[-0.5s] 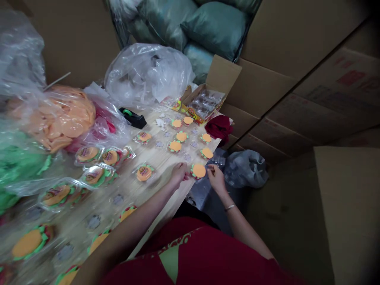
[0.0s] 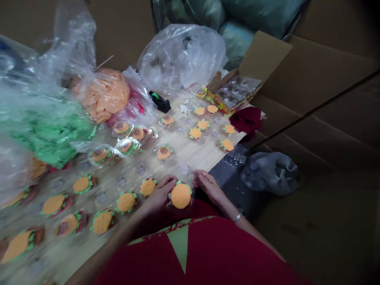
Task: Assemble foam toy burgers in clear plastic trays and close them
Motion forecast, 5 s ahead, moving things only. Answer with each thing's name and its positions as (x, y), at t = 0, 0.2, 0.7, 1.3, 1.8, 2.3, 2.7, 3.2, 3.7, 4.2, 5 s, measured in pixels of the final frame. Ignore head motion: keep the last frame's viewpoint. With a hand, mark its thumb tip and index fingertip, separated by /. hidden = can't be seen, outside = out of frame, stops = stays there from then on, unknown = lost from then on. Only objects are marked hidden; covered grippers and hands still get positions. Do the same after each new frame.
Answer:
foam toy burger in clear plastic clamshell tray: (181, 195) (174, 207) (172, 205) (173, 204) (177, 207) (181, 217) (176, 205) (175, 205) (178, 209) (182, 205) (162, 203)
right hand: (197, 175)/(192, 175) (186, 185)/(181, 174) (182, 209)/(176, 195) (180, 191)/(182, 195) (179, 192)/(180, 194) (179, 202)/(179, 205) (176, 193)/(179, 196) (180, 187)/(182, 191) (179, 192)/(184, 196) (181, 183)/(180, 200) (169, 195)/(173, 192)

